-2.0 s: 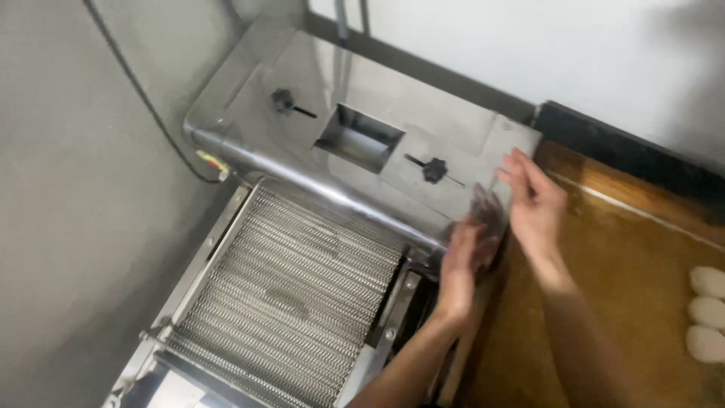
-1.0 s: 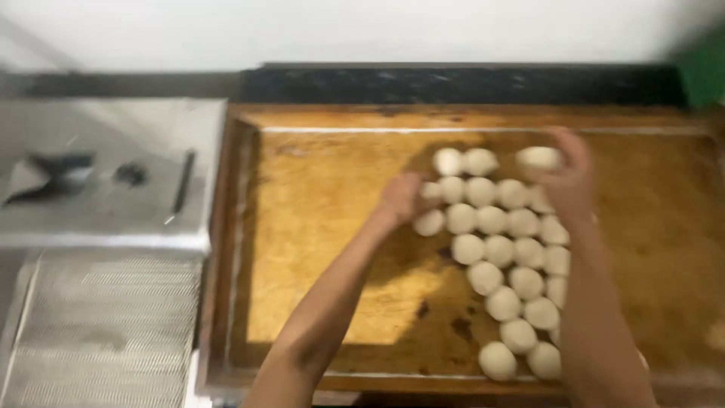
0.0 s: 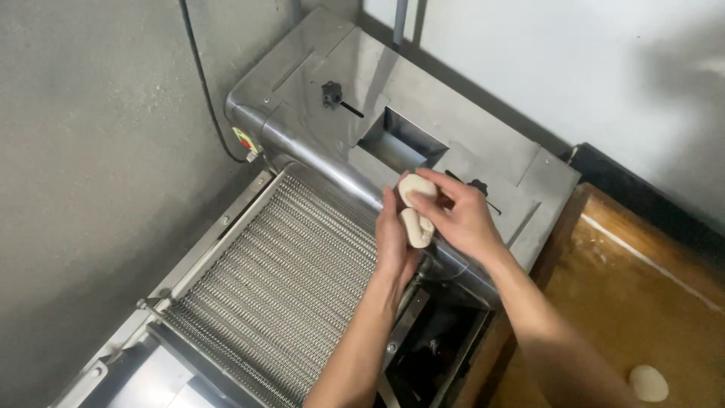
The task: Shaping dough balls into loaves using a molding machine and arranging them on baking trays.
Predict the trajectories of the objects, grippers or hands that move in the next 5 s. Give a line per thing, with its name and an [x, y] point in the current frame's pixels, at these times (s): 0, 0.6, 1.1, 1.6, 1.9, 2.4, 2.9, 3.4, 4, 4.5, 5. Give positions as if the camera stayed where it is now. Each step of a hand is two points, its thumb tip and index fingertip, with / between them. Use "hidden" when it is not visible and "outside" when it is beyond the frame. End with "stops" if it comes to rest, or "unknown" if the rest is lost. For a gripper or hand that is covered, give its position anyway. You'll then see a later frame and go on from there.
round dough ball: [416, 229] [425, 181] hidden hidden hidden hidden hidden hidden hidden hidden hidden
left hand: [389, 184]/[413, 177] [362, 183]/[397, 160] [276, 369]/[318, 322] outside outside outside outside outside outside outside outside
right hand: [410, 192]/[417, 166] [407, 190]/[418, 160] [553, 236]/[549, 219] outside outside outside outside outside outside outside outside

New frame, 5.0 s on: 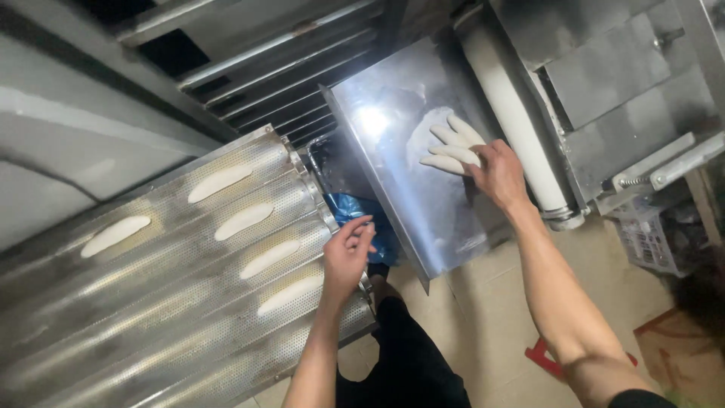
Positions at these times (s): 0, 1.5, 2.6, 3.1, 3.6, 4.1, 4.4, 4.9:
shaped dough loaf: [455, 155] [155, 256] stops
shaped dough loaf: hidden [441, 134] [177, 293] stops
shaped dough loaf: hidden hidden [459, 134] [330, 267] [213, 317] [197, 329] stops
shaped dough loaf: hidden hidden [441, 162] [441, 162] [441, 162] [451, 172] [353, 312] [323, 311]
left hand: [370, 229]/[369, 219] [348, 220]/[341, 204] [268, 263]/[266, 255] [296, 273]/[300, 263] [181, 335]/[165, 338] [356, 271]/[343, 250] [354, 308]/[347, 295] [299, 317]/[286, 320]
right hand: [464, 168]/[469, 150] [440, 149]/[443, 141] [460, 147]/[472, 138] [320, 291]/[307, 270] [274, 285]/[268, 278] [460, 182]/[452, 172] [371, 318]/[362, 300] [351, 304]/[349, 299]

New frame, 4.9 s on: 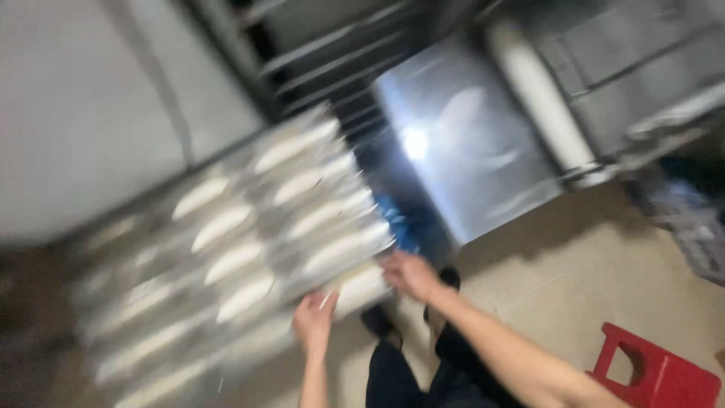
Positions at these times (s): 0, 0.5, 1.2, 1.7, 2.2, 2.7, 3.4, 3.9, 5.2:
left hand: [334, 294]/[322, 300] [585, 235]/[580, 221] outside outside outside outside outside outside outside
right hand: [383, 278]/[382, 275] outside outside outside outside outside outside outside outside

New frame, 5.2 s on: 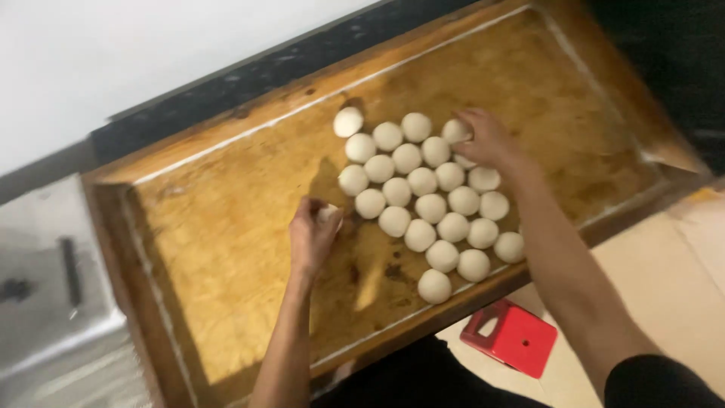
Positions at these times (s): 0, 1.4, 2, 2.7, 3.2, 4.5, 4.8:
round dough ball: [327, 215] outside outside hidden hidden hidden hidden
round dough ball: [457, 131] outside hidden hidden hidden hidden hidden
left hand: [336, 212]/[318, 199] outside outside outside outside outside outside
right hand: [454, 147]/[455, 120] outside outside outside/[50, 407] outside outside outside

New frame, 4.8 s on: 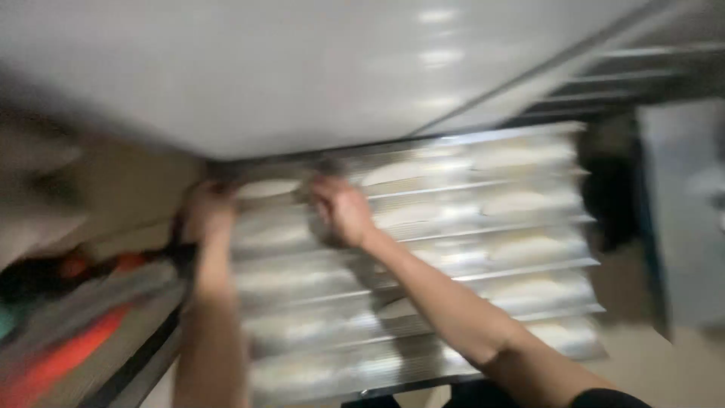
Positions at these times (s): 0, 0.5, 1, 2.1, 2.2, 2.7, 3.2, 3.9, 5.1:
shaped dough loaf: hidden outside [661, 233] [284, 231] stops
shaped dough loaf: hidden hidden hidden outside outside [696, 250] [273, 282] hidden [285, 270]
shaped dough loaf: hidden hidden hidden hidden outside outside outside outside [291, 316]
left hand: [238, 183]/[224, 188] [461, 243]/[457, 234] [636, 223]/[589, 211] [364, 243]/[366, 233] [432, 240]/[430, 230] [667, 252]/[620, 222] [268, 268]/[261, 267] [512, 270]/[500, 256] [252, 314]/[228, 318]
right hand: [316, 204]/[308, 194] outside [662, 257]/[671, 225] outside outside [702, 267]/[686, 251] [301, 290]/[296, 274] outside [440, 279]/[436, 264]

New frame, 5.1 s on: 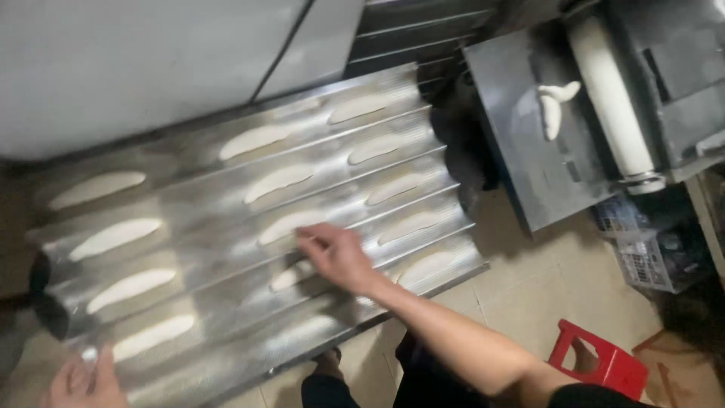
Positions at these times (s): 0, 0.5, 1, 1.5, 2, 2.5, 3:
shaped dough loaf: [561, 92] [544, 92] [444, 237] [179, 376] stops
shaped dough loaf: [551, 117] [551, 117] [551, 117] [551, 117] [551, 117] [529, 135] [320, 308]
left hand: [109, 345]/[77, 359] [376, 222]/[365, 216] [433, 230]/[422, 221] [158, 374]/[149, 372] [207, 347]/[195, 341] [478, 200]/[451, 181] [299, 306]/[294, 304]
right hand: [299, 243]/[295, 231] [561, 103]/[553, 97] [454, 245]/[436, 233] [218, 368]/[213, 361] [514, 136]/[515, 130] [532, 141]/[527, 136] [347, 305]/[340, 289]

